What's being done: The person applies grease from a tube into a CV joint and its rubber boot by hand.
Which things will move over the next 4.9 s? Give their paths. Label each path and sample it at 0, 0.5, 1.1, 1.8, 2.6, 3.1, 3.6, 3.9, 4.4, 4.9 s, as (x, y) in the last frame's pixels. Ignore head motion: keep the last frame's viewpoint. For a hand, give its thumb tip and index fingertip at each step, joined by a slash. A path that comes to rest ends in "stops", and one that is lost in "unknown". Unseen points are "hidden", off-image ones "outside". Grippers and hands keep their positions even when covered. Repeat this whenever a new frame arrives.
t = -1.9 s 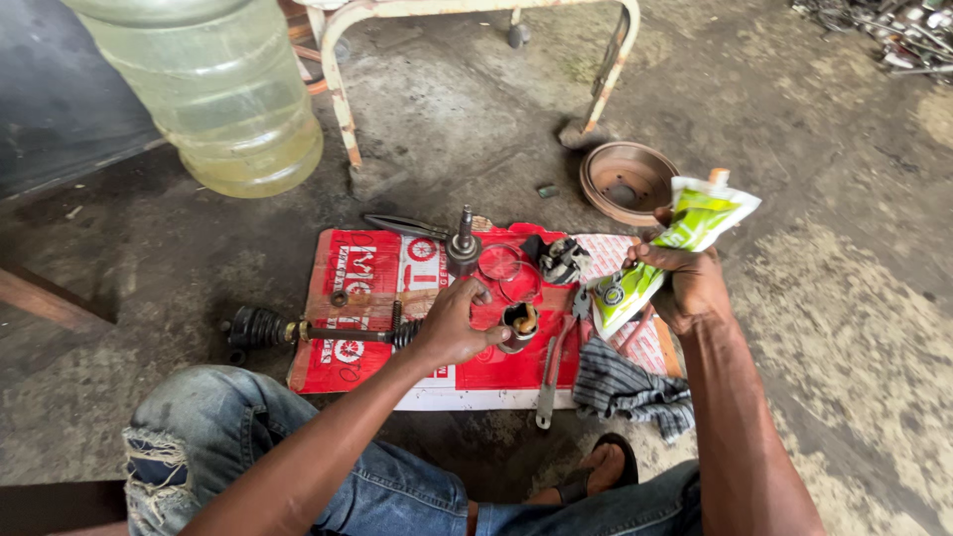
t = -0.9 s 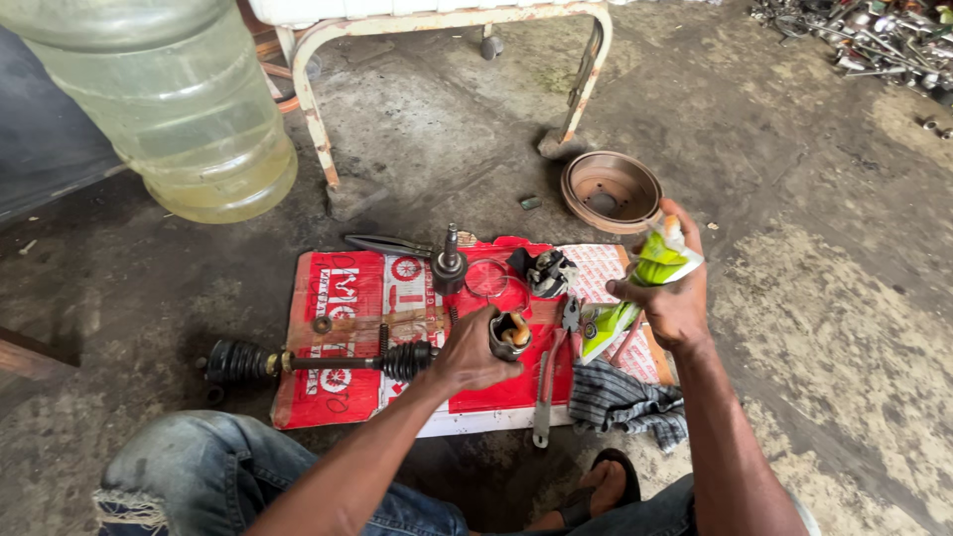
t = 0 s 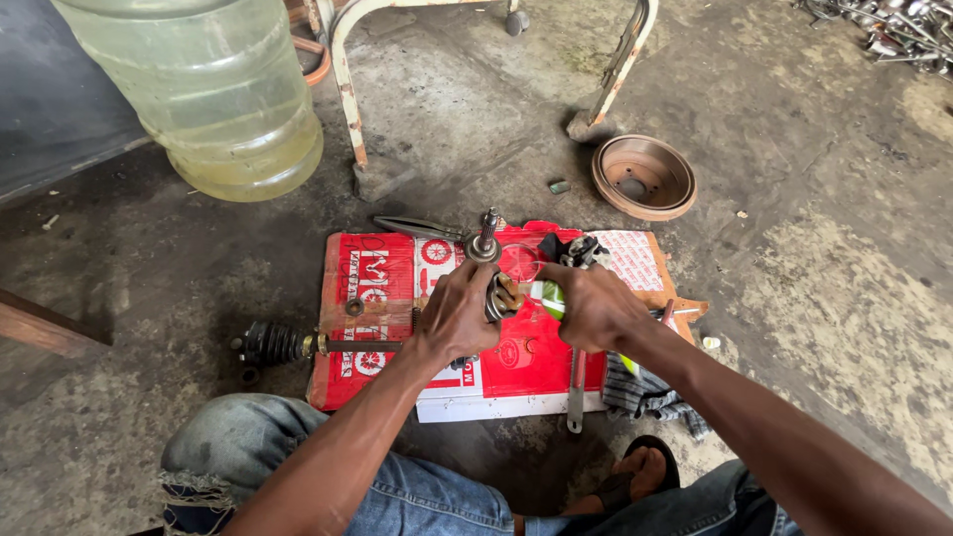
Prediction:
green and white grease tube: (557, 299) (539, 291) (530, 283) (527, 285) (535, 292) (572, 323) (578, 330) (580, 331) (556, 328) (570, 326)
cylindrical metal CV joint housing: (502, 296) (490, 290) (490, 292) (485, 284) (489, 294) (484, 314) (454, 304) (448, 307) (448, 295) (449, 286)
left hand: (489, 315)/(490, 279) (485, 313)/(479, 268) (490, 312)/(481, 271) (491, 300)/(471, 261) (503, 313)/(474, 277) (517, 325)/(505, 305) (482, 299)/(474, 280) (476, 299)/(467, 280) (476, 310)/(469, 290) (476, 309)/(461, 283)
right hand: (591, 318)/(545, 272) (549, 301)/(536, 278) (522, 276)/(536, 268) (542, 309)/(536, 273) (527, 286)/(537, 286) (541, 291)/(569, 249) (587, 295)/(568, 282) (559, 342)/(558, 335) (534, 332)/(546, 286) (555, 311)/(564, 288)

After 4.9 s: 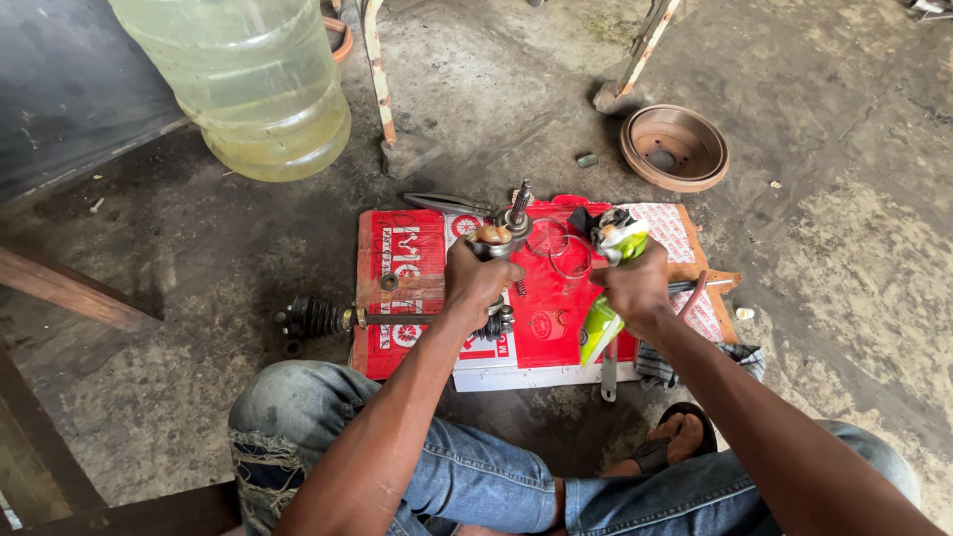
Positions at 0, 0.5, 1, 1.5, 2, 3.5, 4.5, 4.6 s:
green and white grease tube: (610, 290) (610, 264) (607, 285) (596, 294) (565, 252) (630, 294) (641, 281) (646, 280)
cylindrical metal CV joint housing: (491, 252) (500, 248) (515, 252) (526, 261) (522, 258) (497, 266) (513, 269) (518, 268)
left hand: (519, 274)/(502, 249) (521, 270)/(512, 250) (517, 281)/(508, 234) (526, 289)/(516, 243) (533, 284)/(511, 233) (506, 258)/(514, 235) (528, 280)/(532, 249) (533, 278)/(533, 255)
right hand: (595, 276)/(604, 253) (604, 266)/(613, 242) (582, 255)/(583, 241) (587, 289)/(572, 278) (574, 266)/(557, 228) (608, 294)/(605, 268) (620, 279)/(627, 276) (637, 278)/(650, 267)

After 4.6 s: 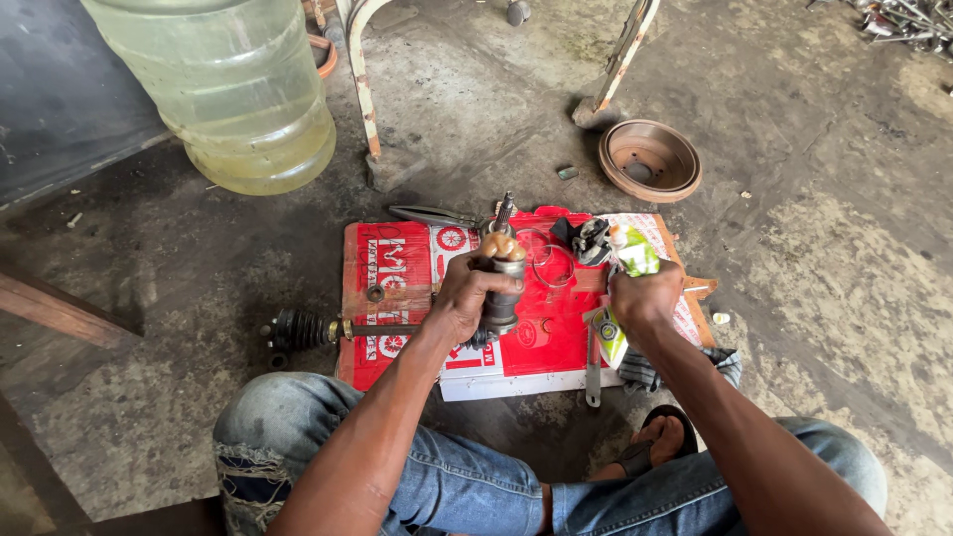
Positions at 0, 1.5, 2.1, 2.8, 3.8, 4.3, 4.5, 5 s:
green and white grease tube: (624, 290) (609, 298) (604, 297) (575, 299) (541, 258) (555, 263) (563, 267) (568, 273)
cylindrical metal CV joint housing: (500, 280) (500, 266) (501, 265) (503, 271) (505, 276) (511, 288) (515, 294) (518, 295)
left hand: (515, 289)/(515, 267) (523, 298)/(511, 277) (526, 299)/(514, 276) (529, 295)/(501, 262) (525, 303)/(514, 254) (525, 309)/(523, 263) (522, 314)/(519, 261) (528, 318)/(531, 281)
right hand: (615, 288)/(627, 278) (606, 258)/(607, 231) (606, 279)/(604, 234) (586, 308)/(561, 291) (570, 263)/(555, 237) (564, 263)/(556, 230) (565, 270)/(558, 237) (570, 277)/(566, 248)

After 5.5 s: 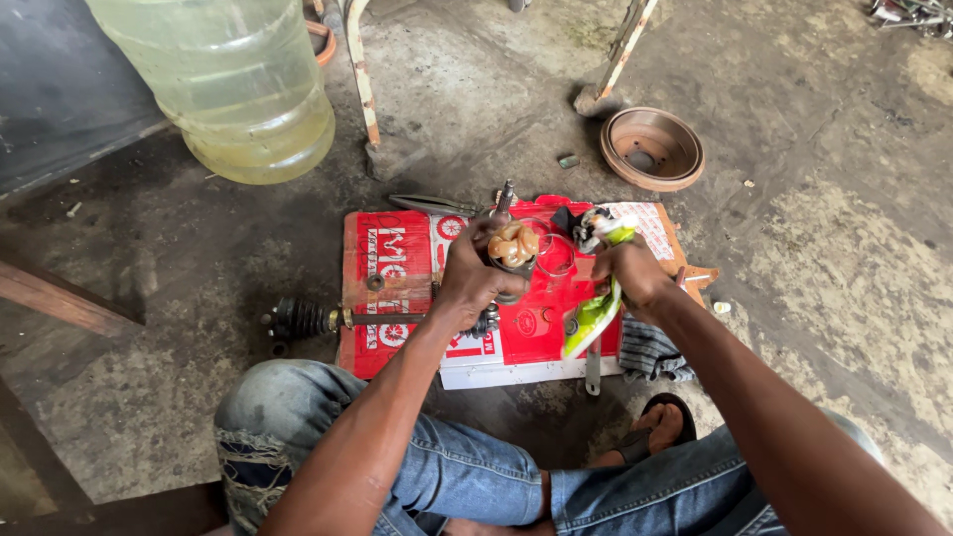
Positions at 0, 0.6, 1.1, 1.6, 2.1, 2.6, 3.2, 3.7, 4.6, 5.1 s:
cylindrical metal CV joint housing: (512, 256) (512, 263) (505, 267) (512, 259) (516, 275) (517, 275) (521, 282) (509, 275) (509, 283) (503, 276)
left hand: (523, 285)/(509, 222) (532, 288)/(513, 240) (523, 263)/(522, 247) (539, 295)/(523, 257) (535, 313)/(537, 278) (534, 313)/(537, 276) (530, 319)/(532, 293) (525, 313)/(526, 279) (517, 323)/(523, 294) (511, 313)/(515, 281)
right hand: (593, 270)/(595, 252) (580, 318)/(588, 279) (608, 276)/(616, 259) (559, 302)/(561, 231) (556, 323)/(530, 269) (573, 311)/(550, 264) (558, 326)/(531, 283) (566, 324)/(532, 274) (565, 312)/(524, 281) (571, 321)/(541, 270)

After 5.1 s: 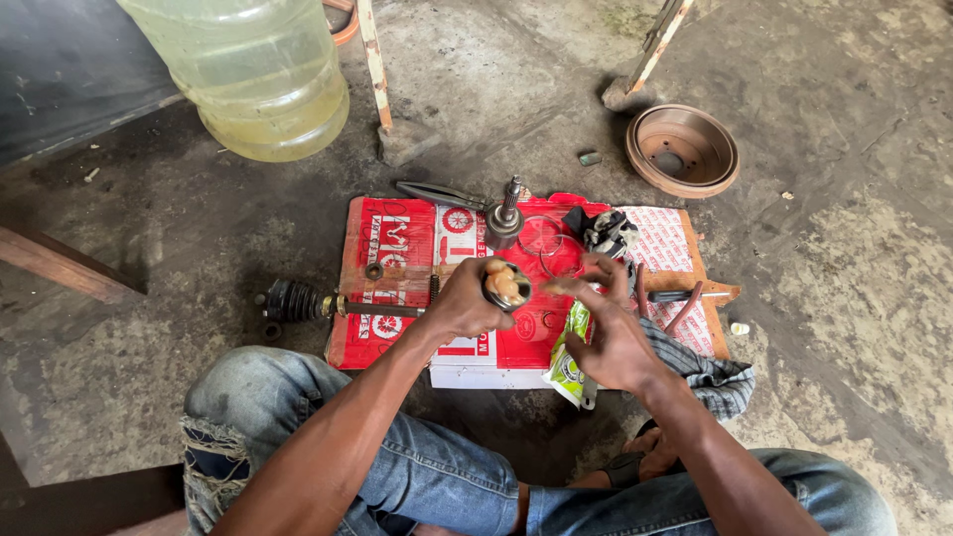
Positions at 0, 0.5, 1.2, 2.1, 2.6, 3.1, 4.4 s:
cylindrical metal CV joint housing: (505, 286) (511, 289) (499, 308) (515, 289) (508, 286) stops
left hand: (511, 326)/(518, 292) (519, 328)/(522, 298) (507, 339)/(514, 310) (515, 319)/(523, 297) (503, 310)/(496, 289) (505, 310)/(493, 288) (511, 301)/(493, 275)
right hand: (572, 342)/(542, 286) (546, 359)/(528, 287) (572, 331)/(523, 291) (548, 357)/(520, 288) (571, 336)/(542, 285) (528, 349)/(519, 266) (536, 350)/(517, 293)

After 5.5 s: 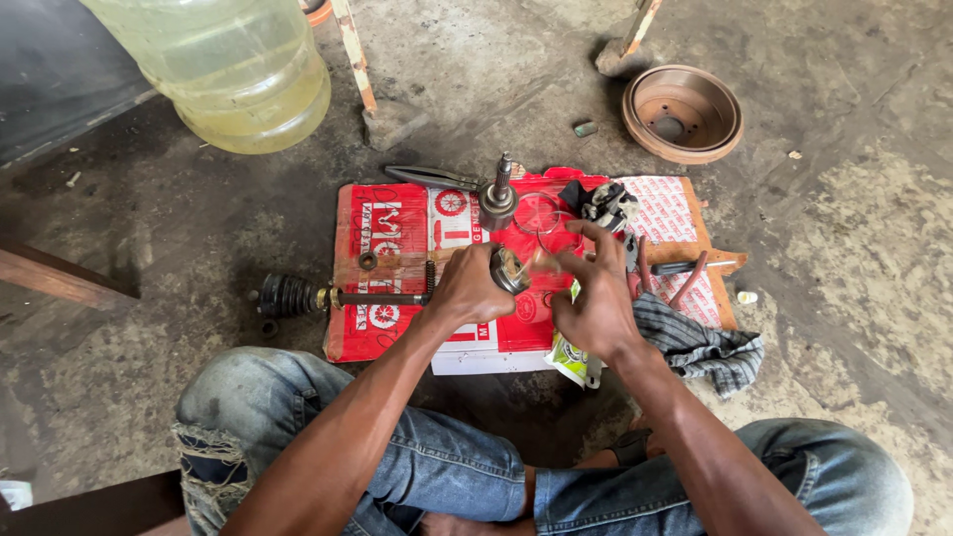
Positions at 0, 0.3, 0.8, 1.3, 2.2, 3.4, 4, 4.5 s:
cylindrical metal CV joint housing: (508, 271) (507, 271) (510, 274) (506, 275) (495, 293) (491, 305) (482, 294) (505, 275)
left hand: (508, 294)/(506, 280) (510, 295)/(502, 281) (505, 317)/(501, 299) (504, 307)/(490, 287) (512, 315)/(513, 298) (504, 309)/(516, 306) (495, 315)/(511, 285) (515, 321)/(522, 284)
right hand: (565, 304)/(538, 264) (548, 327)/(513, 275) (566, 294)/(529, 263) (564, 302)/(520, 262) (562, 326)/(518, 262) (554, 319)/(514, 259) (540, 342)/(509, 273) (556, 330)/(521, 273)

